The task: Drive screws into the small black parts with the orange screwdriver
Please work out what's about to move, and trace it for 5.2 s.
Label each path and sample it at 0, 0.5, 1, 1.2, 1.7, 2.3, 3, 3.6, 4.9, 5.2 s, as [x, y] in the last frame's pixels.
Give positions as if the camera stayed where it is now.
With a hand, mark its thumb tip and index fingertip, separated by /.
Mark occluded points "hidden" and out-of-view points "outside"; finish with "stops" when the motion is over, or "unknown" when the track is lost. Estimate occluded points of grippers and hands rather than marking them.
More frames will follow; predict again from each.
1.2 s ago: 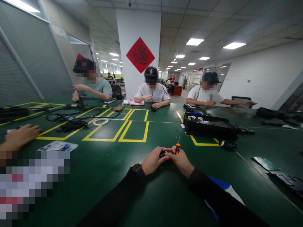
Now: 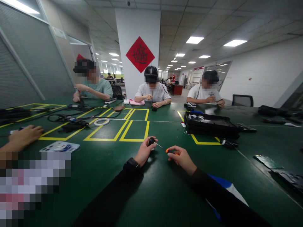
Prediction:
left hand: [156, 144]/[156, 138] [156, 146]/[157, 141] [156, 146]/[157, 139] [156, 146]/[157, 139] [156, 146]/[157, 139] [155, 144]/[156, 137] [157, 145]/[157, 144] [157, 146]/[156, 145] [155, 139]/[155, 140] [151, 137]/[153, 138]

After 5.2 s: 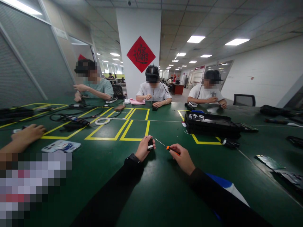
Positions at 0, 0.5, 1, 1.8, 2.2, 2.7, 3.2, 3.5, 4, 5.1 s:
left hand: [151, 136]/[153, 138] [154, 138]/[154, 139] [152, 137]/[157, 139] [156, 141]/[155, 142] stops

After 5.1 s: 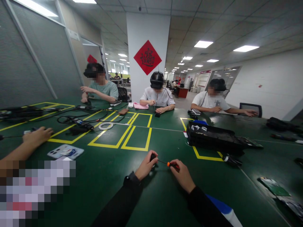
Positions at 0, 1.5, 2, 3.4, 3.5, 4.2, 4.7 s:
orange and black screwdriver: [169, 164] [169, 165] [169, 166] [172, 164] [173, 165] [174, 169] [174, 170]
left hand: [158, 158]/[158, 156] [156, 160]/[157, 157] [156, 164]/[158, 158] [158, 164]/[159, 157] [158, 164]/[159, 158] [162, 166]/[160, 161] [161, 165]/[159, 160]
right hand: [173, 167]/[170, 164] [173, 168]/[171, 163] [173, 169]/[169, 166] [174, 167]/[177, 161] [175, 166]/[177, 162] [176, 167]/[173, 169] unknown

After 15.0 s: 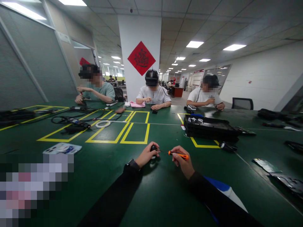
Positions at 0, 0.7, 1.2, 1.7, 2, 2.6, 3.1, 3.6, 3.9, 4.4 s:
left hand: [158, 151]/[159, 147] [156, 152]/[158, 147] [155, 144]/[158, 146] [157, 147]/[157, 145] [156, 145]/[156, 144] [157, 147]/[156, 146] stops

